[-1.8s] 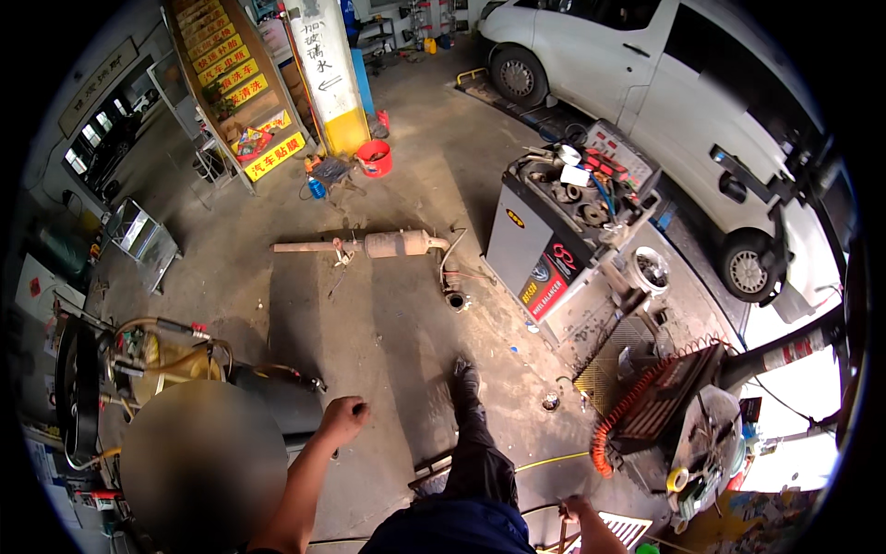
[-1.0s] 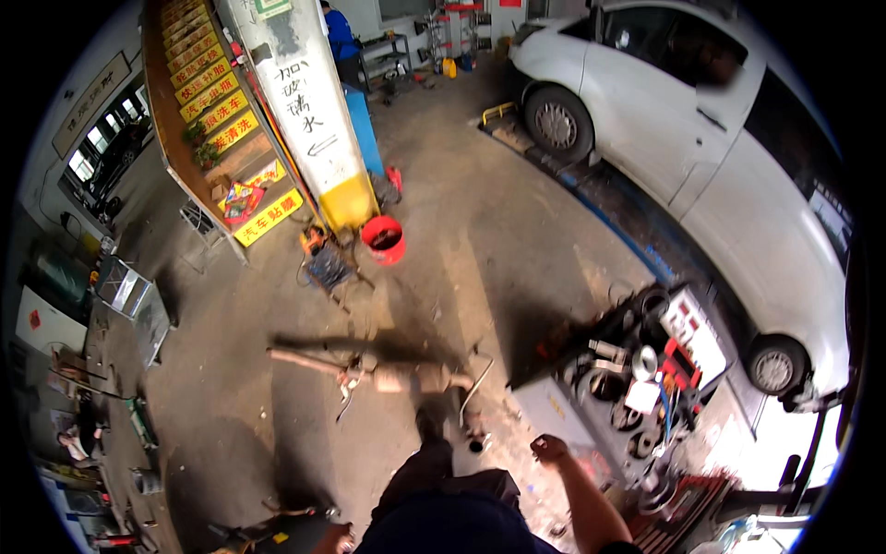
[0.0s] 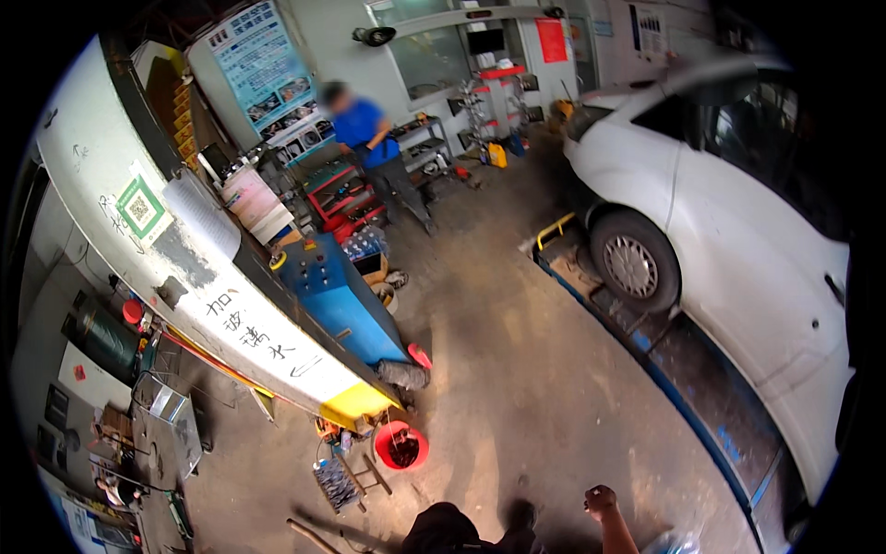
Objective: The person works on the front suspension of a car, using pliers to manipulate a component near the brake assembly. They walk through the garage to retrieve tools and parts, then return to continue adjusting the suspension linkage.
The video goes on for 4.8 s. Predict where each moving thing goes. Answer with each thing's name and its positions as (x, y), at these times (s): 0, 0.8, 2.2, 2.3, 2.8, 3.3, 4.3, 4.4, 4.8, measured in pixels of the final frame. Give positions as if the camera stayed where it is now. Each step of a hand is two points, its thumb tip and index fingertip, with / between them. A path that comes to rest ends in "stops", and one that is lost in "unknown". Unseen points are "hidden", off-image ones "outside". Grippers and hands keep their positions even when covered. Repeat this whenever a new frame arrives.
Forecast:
left hand: outside (456, 260)/(452, 271) (419, 198)/(416, 202) (421, 197)/(418, 200) (403, 160)/(406, 161) (428, 162)/(426, 164) (438, 146)/(440, 144) stops
right hand: (587, 493)/(587, 494) (595, 382)/(594, 390) (515, 163)/(514, 161) (505, 147)/(505, 148) (446, 122)/(447, 123) (408, 128)/(406, 125) (413, 126)/(415, 123) (416, 129)/(419, 127) (417, 134)/(414, 133)

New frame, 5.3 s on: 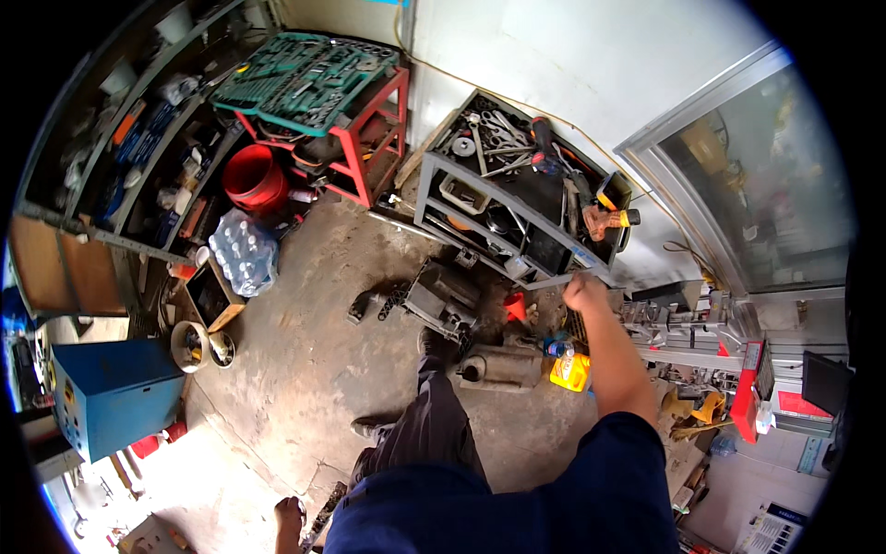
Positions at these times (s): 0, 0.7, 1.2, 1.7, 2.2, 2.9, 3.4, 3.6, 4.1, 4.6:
small metal ring clamp: hidden hidden outside outside outside outside (132, 546) (127, 543) (137, 551) outside
slim metal hand tool: (548, 283) (433, 384) (255, 417) (142, 424) (158, 451) (101, 464) (91, 470) (88, 471) (81, 475) (112, 550)
left hand: (294, 499)/(299, 509) (291, 531)/(298, 536) outside outside outside outside (130, 545)/(134, 547) (125, 543)/(129, 545) (135, 551)/(139, 552) outside
right hand: (568, 286)/(574, 281) (441, 390)/(454, 396) (230, 368)/(235, 363) (140, 428)/(142, 425) (158, 458)/(161, 452) (102, 465)/(103, 464) (112, 471)/(113, 470) (101, 466)/(103, 465) (80, 477)/(81, 475) (111, 550)/(113, 549)

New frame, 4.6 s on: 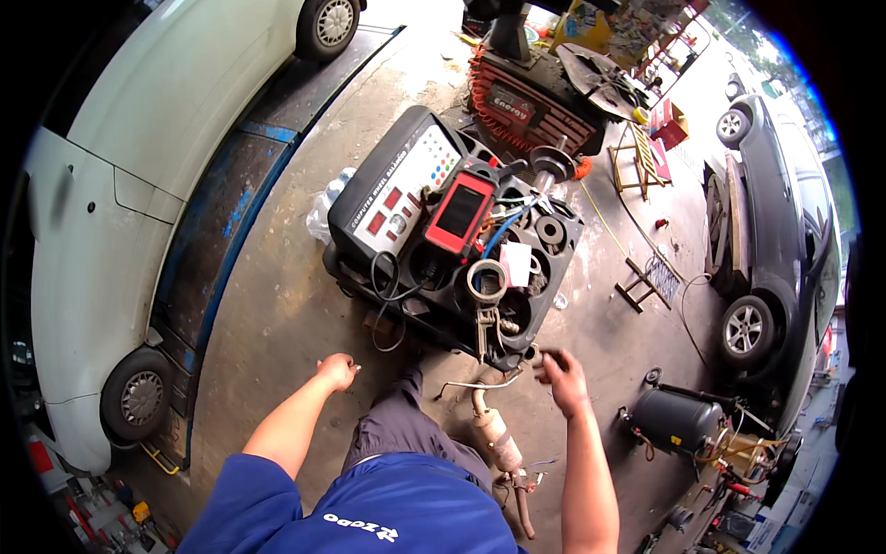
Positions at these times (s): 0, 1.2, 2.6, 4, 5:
small metal ring clamp: (356, 367) (318, 376) hidden hidden (735, 158)
left hand: (358, 369)/(350, 372) (322, 376)/(311, 381) (510, 395)/(493, 394) (700, 285)/(692, 282) (737, 161)/(733, 160)
right hand: (545, 357)/(540, 354) (447, 314)/(448, 300) (564, 529)/(563, 529) (736, 355)/(734, 356) (750, 257)/(748, 260)

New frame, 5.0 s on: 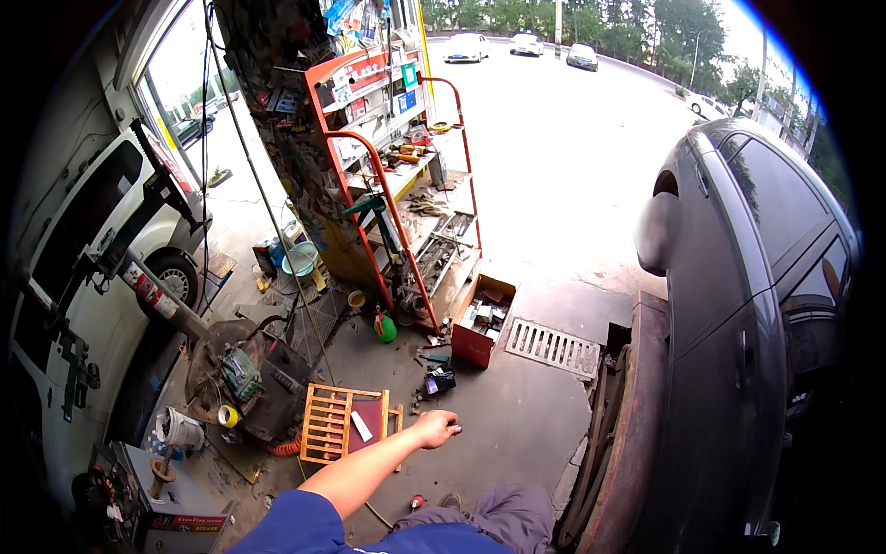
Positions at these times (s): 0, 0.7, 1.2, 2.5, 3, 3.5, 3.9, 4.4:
small metal ring clamp: (455, 424) (431, 457) (434, 348) hidden hidden hidden hidden hidden
left hand: (458, 432)/(451, 427) (435, 458)/(434, 464) (438, 348)/(441, 351) (533, 404)/(540, 405) (571, 482)/(575, 481) (598, 491)/(597, 490) (607, 516)/(608, 514) outside
right hand: outside (625, 351)/(626, 353) (622, 298)/(624, 303) (550, 259)/(551, 262) (531, 285)/(532, 288) (484, 321)/(488, 321) (362, 475)/(366, 475) outside

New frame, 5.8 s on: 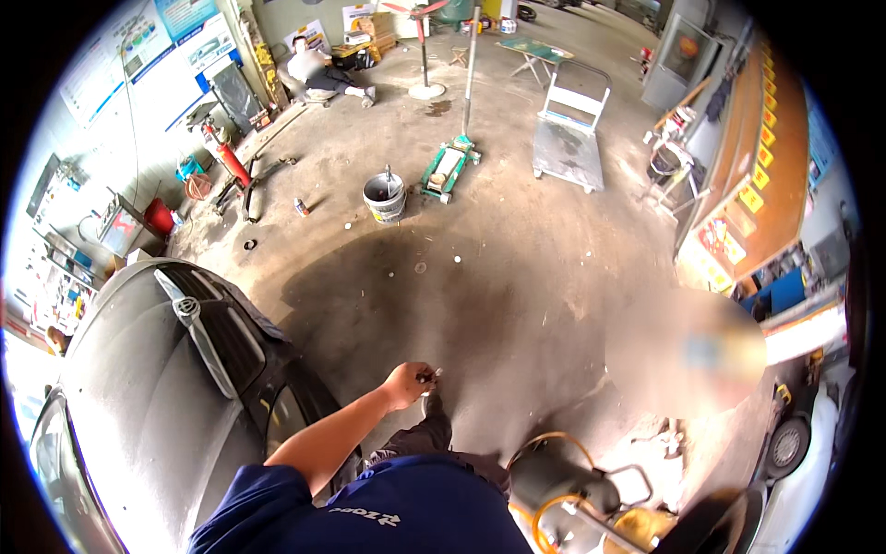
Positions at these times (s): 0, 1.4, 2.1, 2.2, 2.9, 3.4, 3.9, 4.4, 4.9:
red-handled pliers: hidden hidden (383, 194) (378, 177) (253, 123) (241, 143) (151, 182) (123, 223) (118, 267)
small metal ring clamp: (431, 377) (335, 208) (309, 228) (306, 231) (283, 249) (201, 230) (154, 246) (126, 267) (127, 273)
left hand: (434, 387)/(435, 383) (340, 206)/(337, 208) (388, 222)/(385, 226) (385, 225)/(382, 229) (286, 245)/(287, 250) (202, 227)/(202, 231) (156, 242)/(156, 246) (127, 263)/(127, 267) (128, 271)/(127, 272)
right hand: (518, 529)/(512, 531) (400, 183)/(402, 182) (391, 193)/(394, 194) (390, 174)/(392, 176) (255, 123)/(255, 131) (237, 143)/(238, 152) (151, 180)/(151, 192) (126, 222)/(126, 229) (121, 260)/(122, 265)

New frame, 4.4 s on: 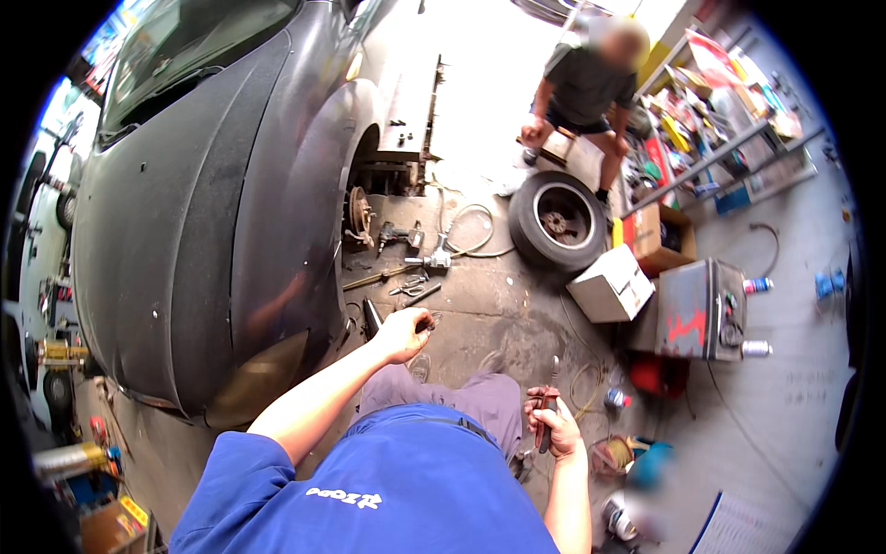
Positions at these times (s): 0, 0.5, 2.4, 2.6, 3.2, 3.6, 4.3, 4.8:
red-handled pliers: (548, 404) (541, 279) (389, 303) stops
small metal ring clamp: (429, 323) (414, 315) (346, 292) (337, 290) (336, 275) (333, 272) (322, 266) (322, 267)
left hand: (426, 335)/(427, 325) (424, 318)/(422, 315) (345, 292)/(342, 288) (340, 291)/(337, 289) (336, 278)/(333, 274) (335, 279)/(331, 274) (328, 276)/(319, 266) (326, 271)/(319, 262)
right hand: (537, 413)/(534, 393) (549, 299)/(546, 291) (349, 286)/(348, 291) (345, 283)/(346, 286) (349, 257)/(348, 257) (344, 256)/(339, 252) (338, 253)/(332, 245) (337, 246)/(331, 237)

